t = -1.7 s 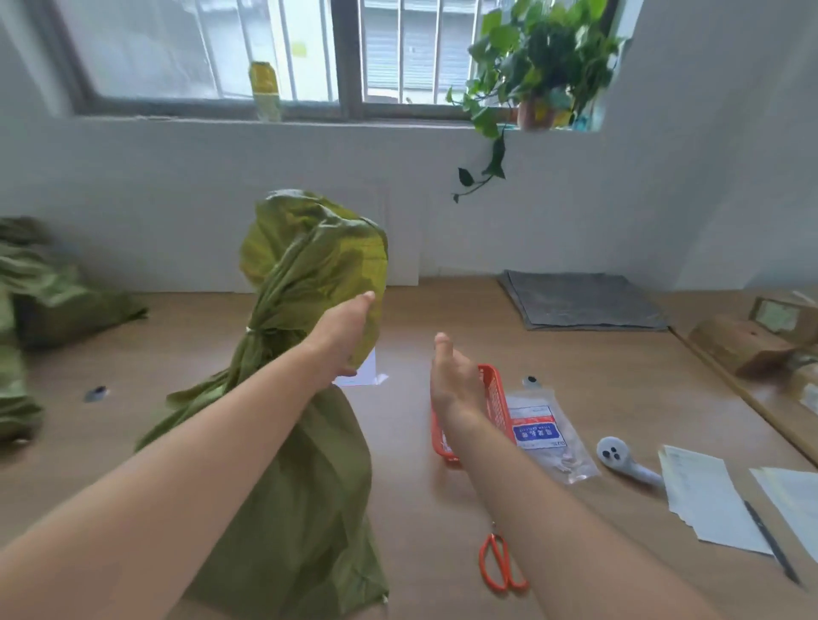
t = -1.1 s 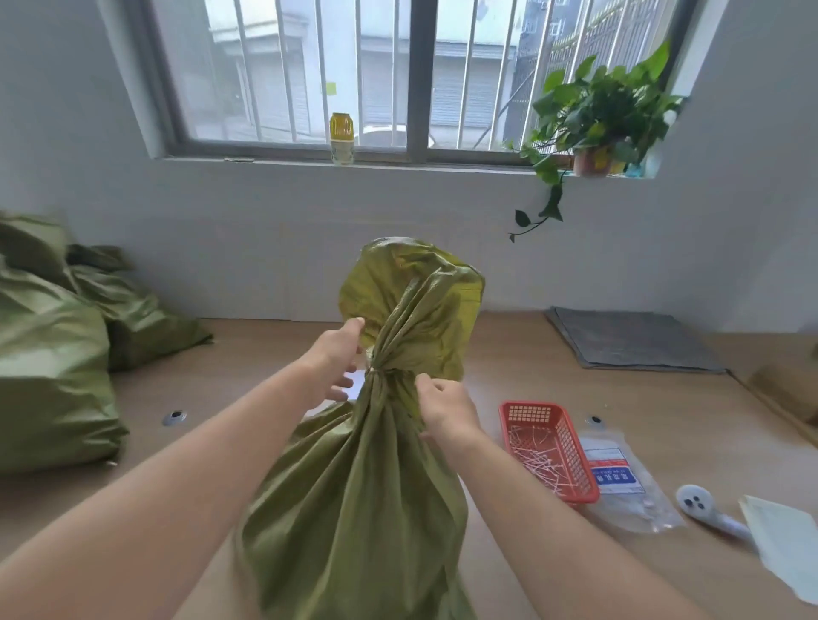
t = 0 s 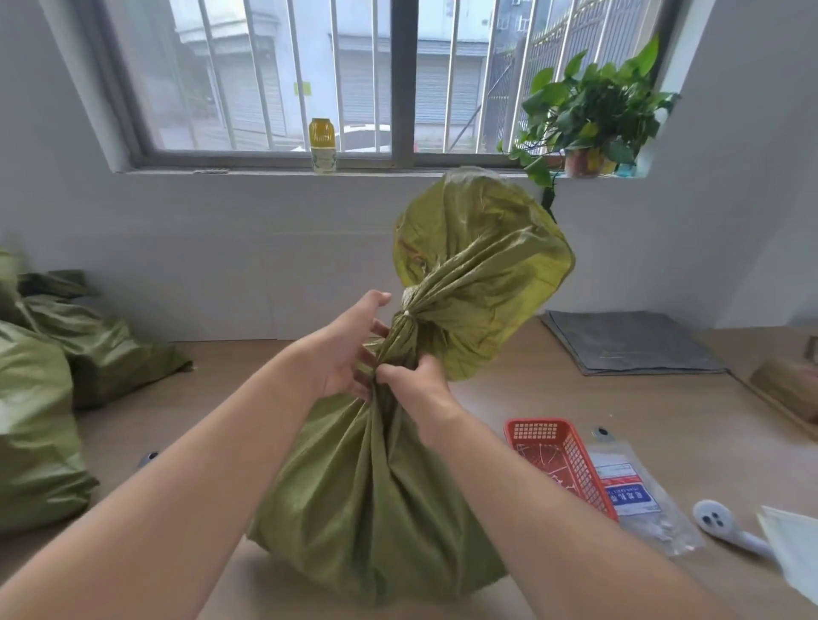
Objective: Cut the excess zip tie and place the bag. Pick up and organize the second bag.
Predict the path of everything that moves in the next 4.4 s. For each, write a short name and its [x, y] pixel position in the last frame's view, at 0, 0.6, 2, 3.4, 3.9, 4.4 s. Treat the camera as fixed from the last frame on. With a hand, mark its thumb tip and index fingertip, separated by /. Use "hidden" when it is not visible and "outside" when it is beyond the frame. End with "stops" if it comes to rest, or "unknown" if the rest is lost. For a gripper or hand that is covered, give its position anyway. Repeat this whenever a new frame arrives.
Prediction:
green woven sack: [390, 441] [478, 262] [514, 314] stops
green woven sack: [35, 415] [35, 415] [35, 415] [35, 415] [35, 415] [19, 436]
left hand: [387, 301]/[397, 343] [469, 174]/[482, 200] [381, 238]/[392, 247] outside outside outside
right hand: [379, 371]/[386, 354] [473, 222]/[465, 209] [431, 248]/[427, 242] outside outside outside

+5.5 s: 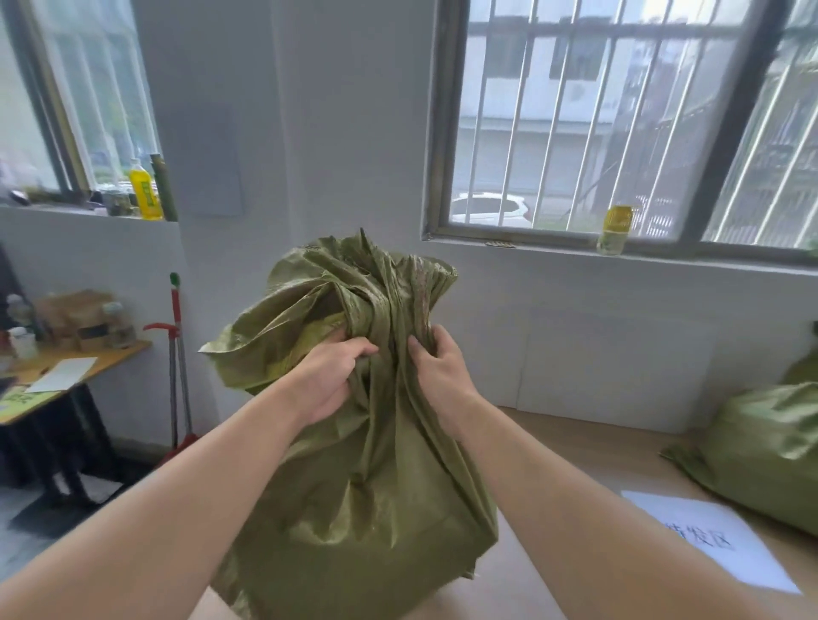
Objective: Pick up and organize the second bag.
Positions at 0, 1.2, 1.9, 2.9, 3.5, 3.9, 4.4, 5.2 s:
green woven sack: [364, 454] [626, 516] [718, 544] [676, 497] [685, 500] [684, 514] [685, 538] [682, 511]
left hand: [372, 351]/[387, 338] outside outside outside outside outside outside outside
right hand: [412, 336]/[404, 333] outside outside outside outside outside outside outside

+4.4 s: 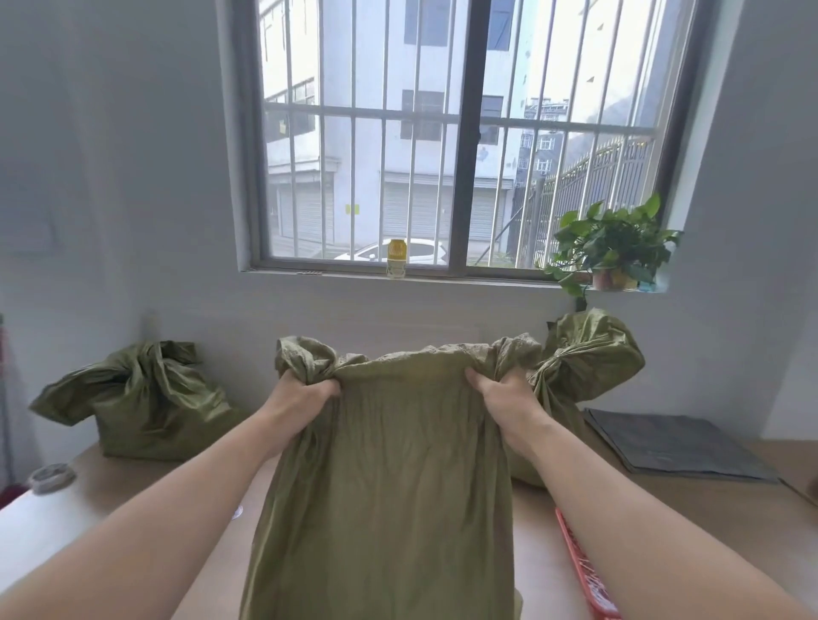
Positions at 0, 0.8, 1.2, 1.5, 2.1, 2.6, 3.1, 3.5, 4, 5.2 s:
green woven sack: [390, 486] [401, 459] [405, 461] [409, 463] [411, 466] [411, 465] [416, 473] [418, 474] [425, 481] [433, 523]
left hand: [339, 389]/[348, 382] [338, 392]/[358, 376] [358, 404]/[369, 392] [379, 386]/[389, 393] [411, 391]/[406, 382] [438, 424]/[439, 400] [448, 422]/[424, 360] [442, 411]/[426, 361] [441, 419]/[436, 405] [445, 463]/[445, 480]
right hand: [462, 367]/[469, 363] [459, 384]/[457, 380] [461, 387]/[459, 380] [452, 370]/[447, 376] [428, 384]/[425, 388] [383, 385]/[390, 382] [407, 351]/[418, 345] [398, 359]/[409, 352] [390, 362]/[408, 347] [440, 375]/[445, 385]

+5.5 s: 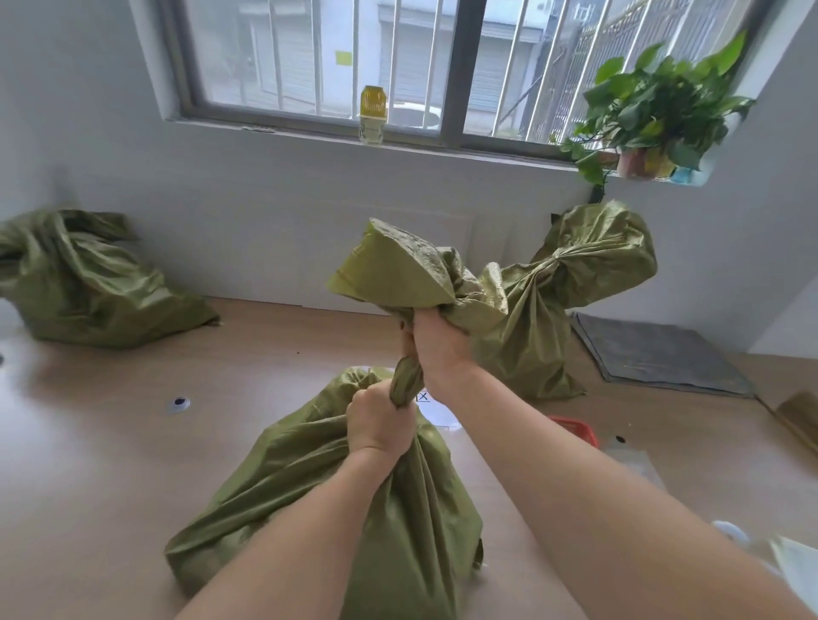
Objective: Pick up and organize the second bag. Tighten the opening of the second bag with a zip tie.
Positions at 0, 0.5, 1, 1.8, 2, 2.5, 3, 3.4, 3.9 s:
green woven sack: [377, 486] [458, 529] [548, 597] [704, 594] [707, 573] [695, 548] [688, 541] [689, 545] [685, 555]
left hand: [400, 398]/[401, 418] [468, 416]/[465, 429] [602, 473]/[597, 476] [697, 495]/[668, 480] [702, 490]/[671, 475] [689, 477]/[668, 469] [681, 478]/[659, 472] [680, 480]/[661, 475] [673, 480]/[656, 478]
right hand: [409, 298]/[415, 321] [500, 347]/[514, 345] [724, 515]/[677, 512] [720, 573]/[701, 562] [714, 581]/[690, 564] [686, 574]/[673, 555] [697, 594]/[682, 564] [688, 600]/[680, 571] [706, 598]/[690, 568]

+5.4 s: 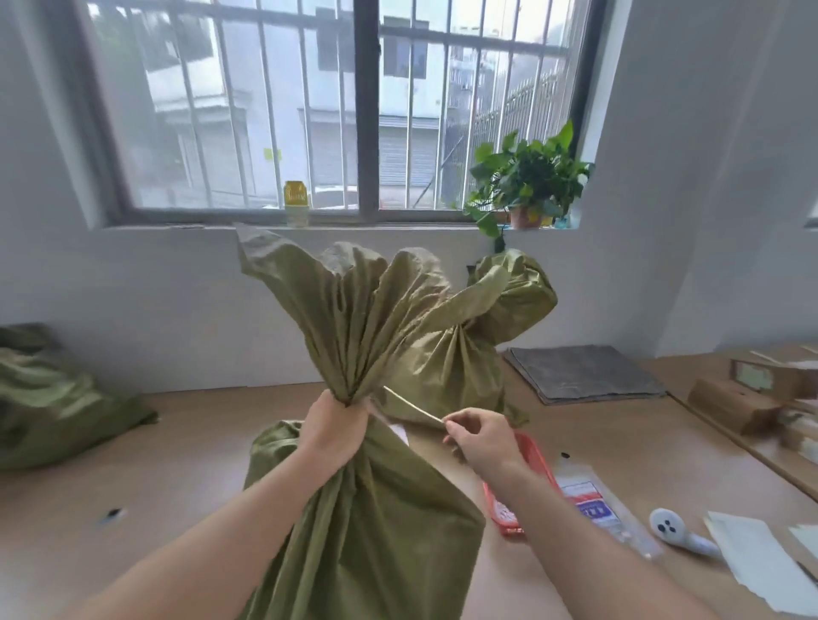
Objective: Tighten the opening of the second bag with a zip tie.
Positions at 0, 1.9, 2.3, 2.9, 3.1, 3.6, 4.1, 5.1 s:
green woven sack: [364, 486] [359, 471] [363, 469] [366, 468] [366, 467] [365, 463] [363, 462] [361, 469]
left hand: [357, 397]/[367, 401] [345, 436]/[362, 428] [339, 442]/[365, 431] [354, 428]/[366, 407] [363, 424]/[370, 410] [355, 420]/[369, 407] [351, 417]/[365, 406] [370, 429]/[377, 404]

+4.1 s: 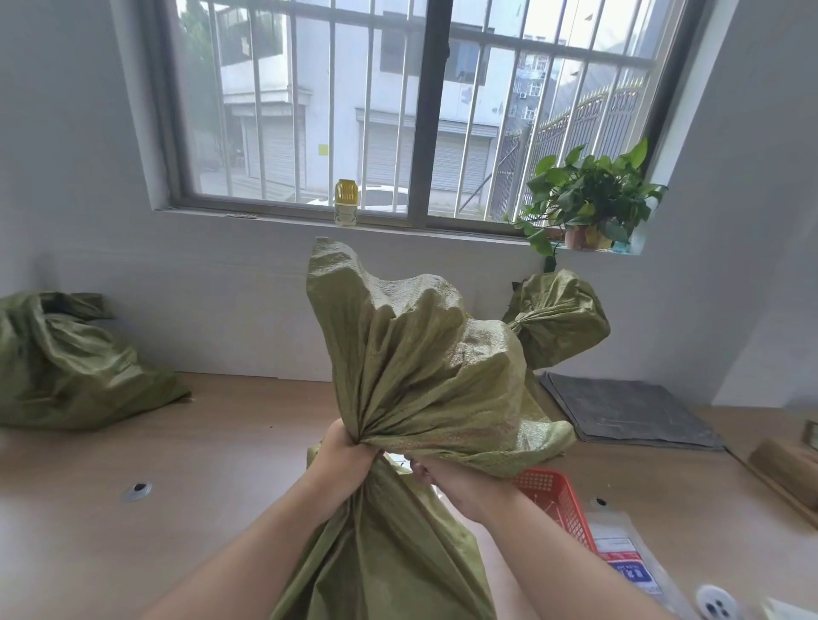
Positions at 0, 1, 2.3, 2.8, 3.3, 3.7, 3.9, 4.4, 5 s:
green woven sack: [390, 492] [387, 500] [383, 503] [367, 502] [372, 500] [372, 498] [374, 498] stops
left hand: [382, 440]/[398, 430] [400, 456]/[412, 430] [359, 427]/[365, 420] [370, 431]/[375, 435] [367, 424]/[378, 418] [370, 425]/[380, 418] stops
right hand: [411, 461]/[422, 473] [396, 455]/[389, 443] [381, 415]/[374, 416] [376, 423]/[374, 418] [387, 424]/[384, 420] stops

